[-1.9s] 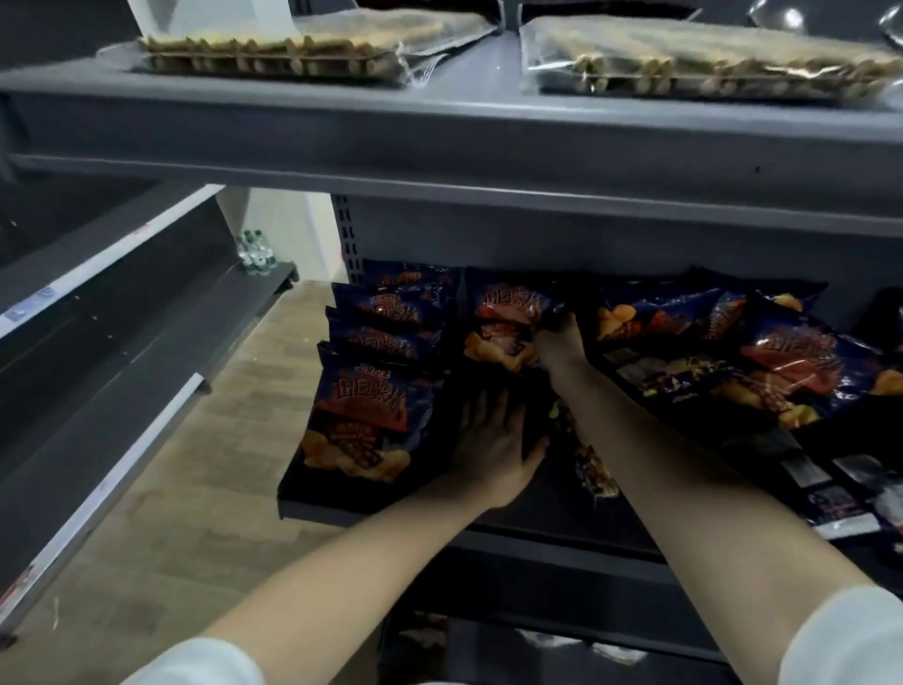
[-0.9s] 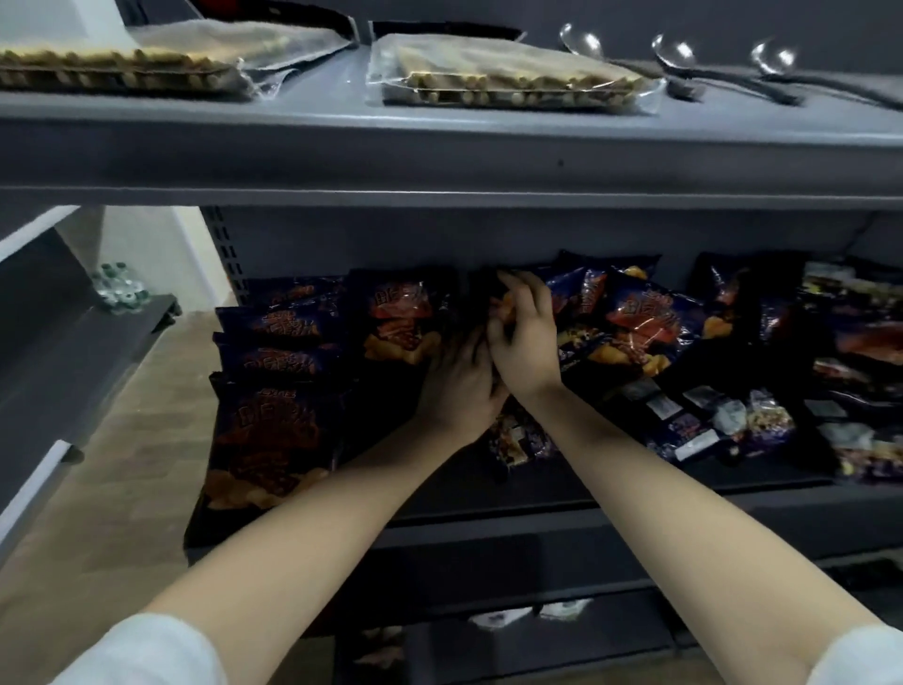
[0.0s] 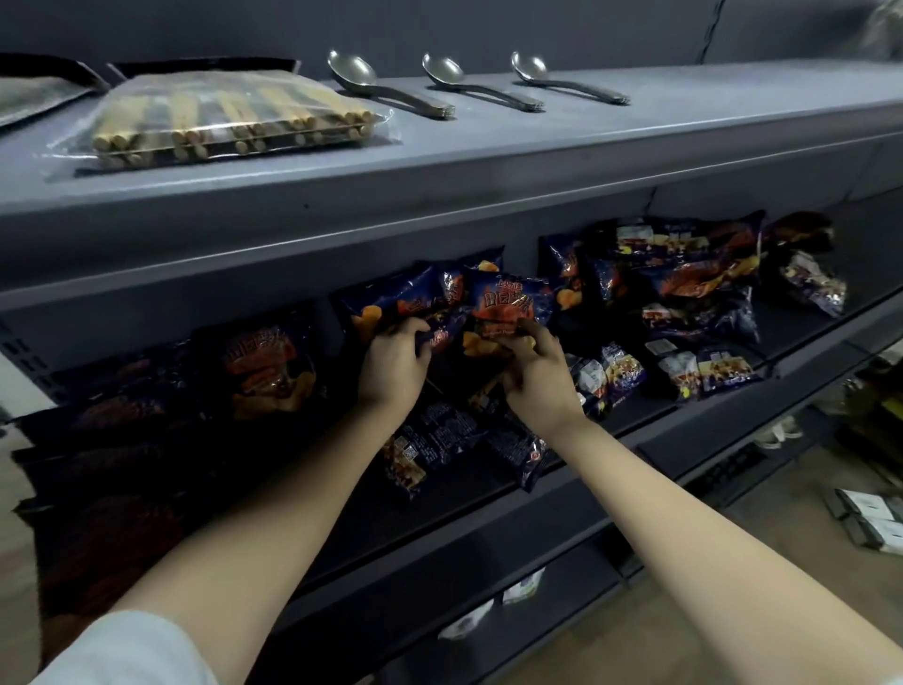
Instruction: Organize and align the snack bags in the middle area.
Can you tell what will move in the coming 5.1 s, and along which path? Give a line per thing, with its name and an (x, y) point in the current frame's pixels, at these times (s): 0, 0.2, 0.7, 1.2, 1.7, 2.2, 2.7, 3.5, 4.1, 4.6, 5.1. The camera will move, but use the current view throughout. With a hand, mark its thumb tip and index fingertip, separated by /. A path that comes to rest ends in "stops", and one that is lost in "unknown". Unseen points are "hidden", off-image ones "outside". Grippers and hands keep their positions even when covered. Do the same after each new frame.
dark blue chip bag: (395, 311) (416, 324) (420, 338) (333, 387) (295, 383) (271, 409) (261, 409) (269, 406) stops
dark blue chip bag: (515, 435) (515, 435) (515, 435) (515, 435) (515, 435) (515, 435) (515, 435) (515, 435) (581, 389) (567, 336) (489, 464)
left hand: (425, 340)/(421, 318) (417, 314)/(413, 295) (382, 282)/(361, 265) (270, 343)/(243, 312) (349, 473)/(343, 435) (340, 486)/(330, 453) (338, 482)/(333, 447) (553, 421)/(540, 385) (555, 429)/(560, 370) (537, 337)/(522, 289) (434, 391)/(452, 388)
right hand: (514, 374)/(501, 340) (508, 372)/(488, 339) (447, 339)/(466, 295) (342, 404)/(349, 362) (307, 388)/(326, 358) (294, 412)/(320, 386) (302, 388)/(324, 341) (553, 370)/(543, 346) (583, 402)/(570, 394) (592, 330)/(580, 316) (468, 411)/(446, 398)

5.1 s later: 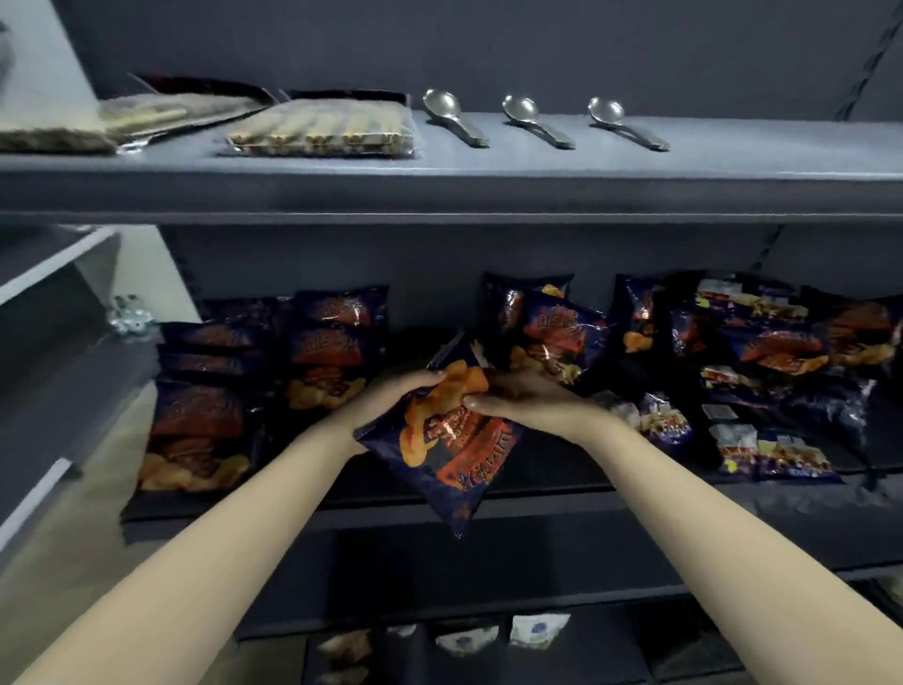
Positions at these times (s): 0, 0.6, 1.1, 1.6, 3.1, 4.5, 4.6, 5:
dark blue chip bag: (449, 431) (324, 492) (310, 353) (334, 391) (308, 394) (286, 389) stops
left hand: (449, 375)/(466, 379) (324, 413)/(322, 396) (232, 361)/(239, 347) (311, 385)/(307, 366) (254, 444)/(202, 389) (324, 470)/(332, 407) (349, 486)/(357, 422) (398, 478)/(398, 413)
right hand: (470, 399)/(457, 385) (316, 450)/(311, 427) (359, 388)/(351, 383) (354, 404)/(359, 378) (320, 417)/(358, 344) (364, 425)/(376, 374) (388, 440)/(407, 392) (417, 480)/(427, 411)

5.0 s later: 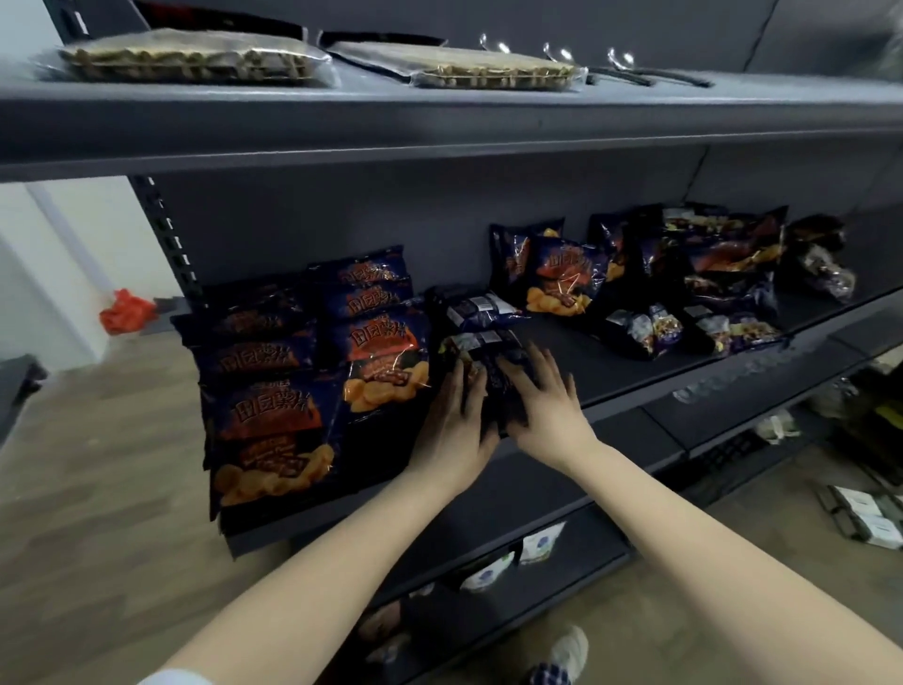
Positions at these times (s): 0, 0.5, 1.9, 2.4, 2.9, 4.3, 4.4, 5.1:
dark blue chip bag: (491, 370) (487, 370) (540, 340) (494, 352) (445, 361) (406, 391) stops
left hand: (495, 416)/(478, 359) (483, 419)/(463, 365) (488, 435)/(486, 408) (504, 375)/(481, 351) (428, 410)/(357, 369) (551, 428)/(523, 380) (553, 420)/(522, 371) (558, 418)/(518, 418)
right hand: (509, 414)/(501, 351) (480, 401)/(470, 345) (598, 335)/(594, 339) (544, 349)/(515, 352) (462, 350)/(475, 334) (478, 339)/(477, 290) (472, 343)/(468, 294) (510, 332)/(493, 322)

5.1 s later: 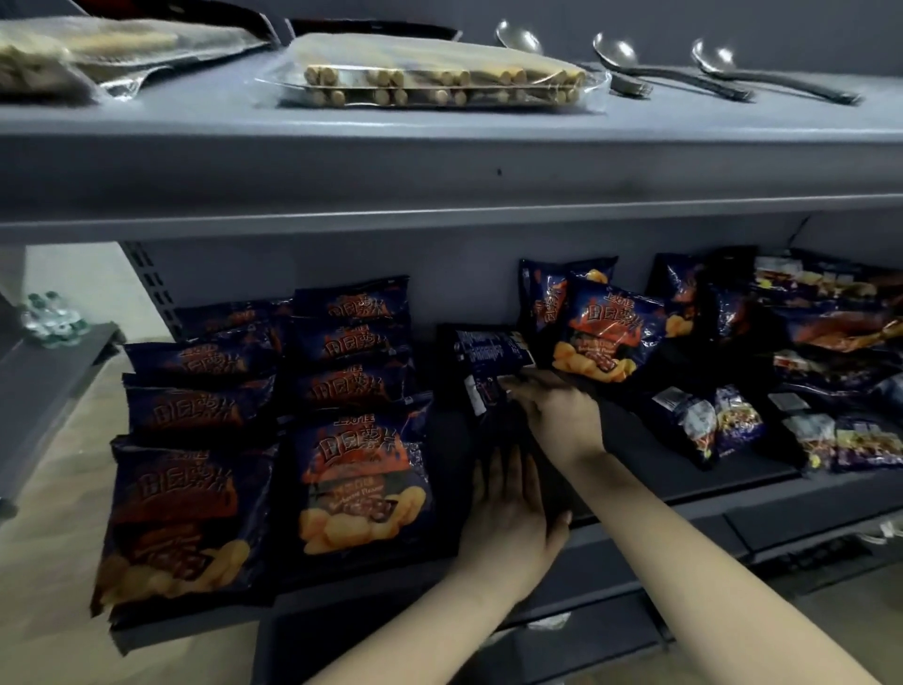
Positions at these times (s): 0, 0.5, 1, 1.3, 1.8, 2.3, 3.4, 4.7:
dark blue chip bag: (494, 367) (563, 421) (582, 393) (575, 369) (634, 387) (607, 369) (467, 320) (487, 312)
left hand: (562, 527)/(517, 507) (551, 491)/(524, 443) (534, 412)/(494, 391) (542, 379)/(483, 356) (568, 381)/(554, 315) (562, 358)/(539, 282) (565, 433)/(512, 402) (822, 411)/(778, 353)
right hand: (520, 398)/(501, 383) (609, 420)/(594, 405) (586, 422)/(595, 417) (640, 348)/(627, 313) (605, 374)/(555, 346) (568, 373)/(548, 342) (480, 327)/(498, 305) (863, 343)/(836, 312)

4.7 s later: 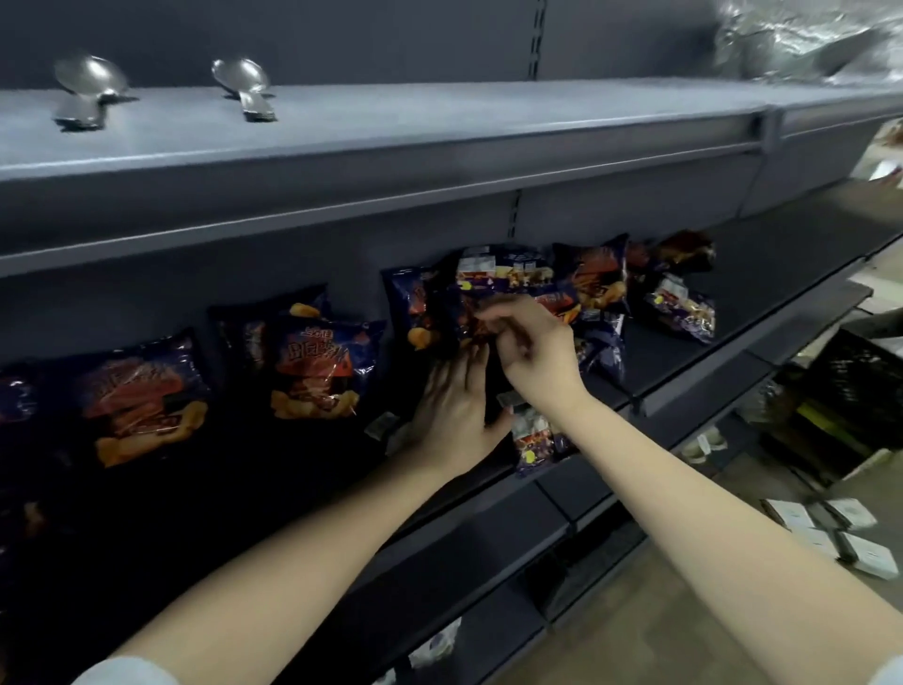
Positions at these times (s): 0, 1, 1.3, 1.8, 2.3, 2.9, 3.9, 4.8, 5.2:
dark blue chip bag: (536, 306) (507, 330) (405, 303) (213, 405) (133, 457) (132, 449) (127, 444) stops
left hand: (509, 405)/(478, 352) (474, 324)/(469, 298) (362, 277)/(339, 237) (142, 373)/(107, 323) (208, 522)/(167, 457) (212, 530)/(169, 481) (309, 440)/(286, 388) (553, 470)/(534, 384) (540, 461)/(513, 379)
right hand: (515, 333)/(483, 310) (539, 354)/(570, 292) (448, 318)/(483, 272) (238, 403)/(240, 362) (160, 477)/(174, 439) (202, 446)/(218, 396) (299, 372)/(297, 333) (570, 408)/(577, 381) (552, 401)/(557, 394)

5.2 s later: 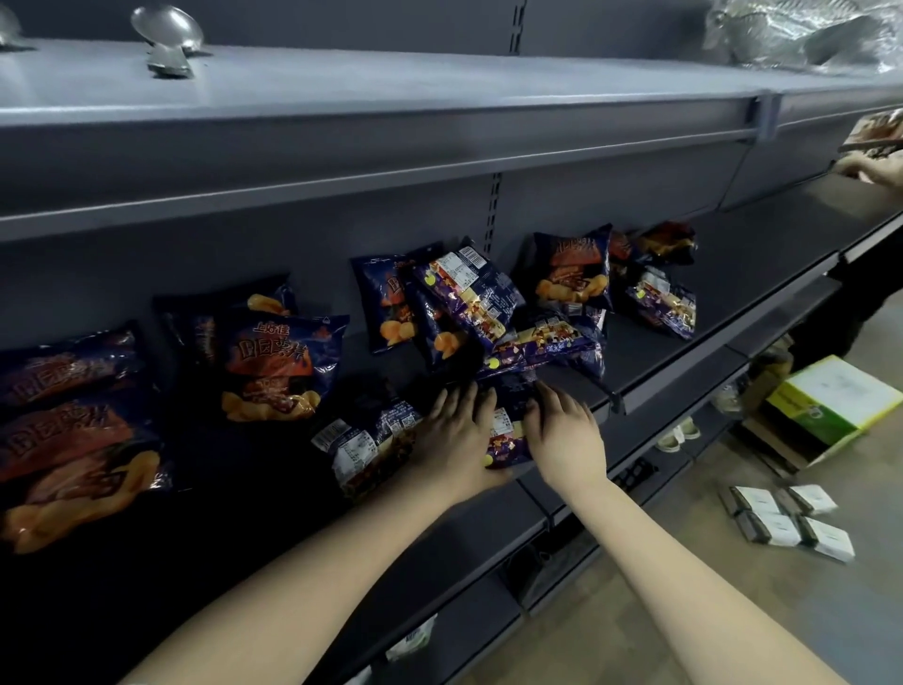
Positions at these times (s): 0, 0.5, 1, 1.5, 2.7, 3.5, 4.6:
dark blue chip bag: (508, 424) (515, 371) (287, 383) (54, 539) (52, 516) (59, 512) (59, 512)
dark blue chip bag: (367, 445) (367, 445) (367, 445) (367, 445) (367, 445) (367, 445) (412, 429)
left hand: (518, 463)/(491, 377) (497, 381)/(499, 344) (258, 305)/(242, 303) (2, 544)/outside (103, 587)/(39, 514) (148, 561)/(85, 491) (430, 478)/(392, 406)
right hand: (531, 400)/(537, 391) (549, 344)/(533, 350) (335, 396)/(337, 348) (121, 513)/(140, 446) (130, 557)/(125, 463) (196, 509)/(186, 433) (431, 469)/(421, 426)

